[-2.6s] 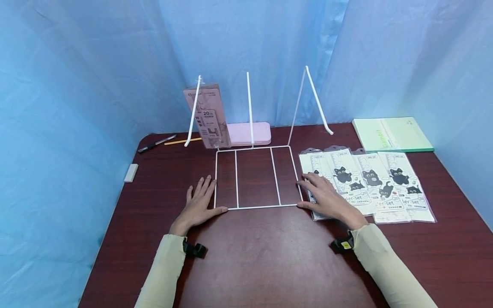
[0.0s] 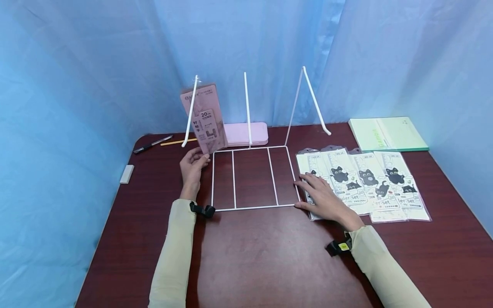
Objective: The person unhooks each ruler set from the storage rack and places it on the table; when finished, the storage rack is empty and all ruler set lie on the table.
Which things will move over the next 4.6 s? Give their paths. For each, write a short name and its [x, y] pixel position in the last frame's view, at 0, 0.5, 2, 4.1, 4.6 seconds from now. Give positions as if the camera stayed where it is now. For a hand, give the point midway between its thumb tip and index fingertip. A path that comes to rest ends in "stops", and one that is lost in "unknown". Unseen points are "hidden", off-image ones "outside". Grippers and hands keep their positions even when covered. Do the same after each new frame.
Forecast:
pink ruler set packet: [205, 119] [204, 119] [202, 130] [198, 152] [196, 160]
left hand: [210, 150] [214, 150] [208, 153] [205, 173] [202, 180]

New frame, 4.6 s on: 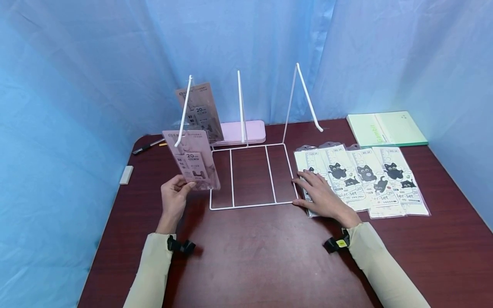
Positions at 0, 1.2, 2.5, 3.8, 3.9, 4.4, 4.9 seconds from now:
pink ruler set packet: [193, 160] [189, 172] [144, 170] [178, 177] [180, 179] [186, 180] [188, 181]
left hand: [200, 179] [197, 191] [165, 191] [173, 192] [175, 193] [180, 194] [181, 196]

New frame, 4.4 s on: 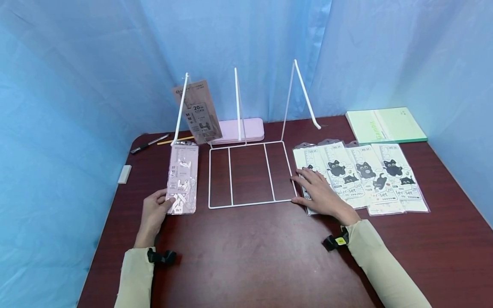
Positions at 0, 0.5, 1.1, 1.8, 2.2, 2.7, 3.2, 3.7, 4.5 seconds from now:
pink ruler set packet: [183, 179] [185, 179] [195, 179] stops
left hand: [178, 192] [180, 195] [180, 193] [186, 162] [194, 147] [201, 137] [205, 134] [205, 137] [201, 144]

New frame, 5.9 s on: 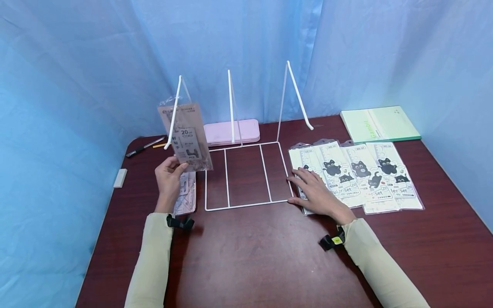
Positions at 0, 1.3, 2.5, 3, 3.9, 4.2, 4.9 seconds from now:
beige ruler set packet: [186, 138] [183, 155] [179, 169] [179, 174] [168, 184] [149, 179] [129, 172]
left hand: [192, 159] [189, 174] [186, 188] [187, 192] [180, 198] [166, 196] [144, 195]

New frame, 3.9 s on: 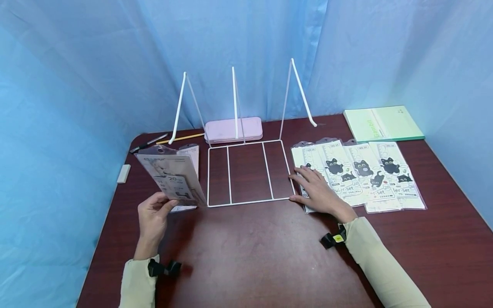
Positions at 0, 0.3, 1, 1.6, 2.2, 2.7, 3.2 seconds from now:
beige ruler set packet: [172, 180] [153, 175] [133, 167] [147, 171] [157, 179] stops
left hand: [183, 194] [169, 192] [147, 191] [147, 190] [150, 193] [151, 192] unknown

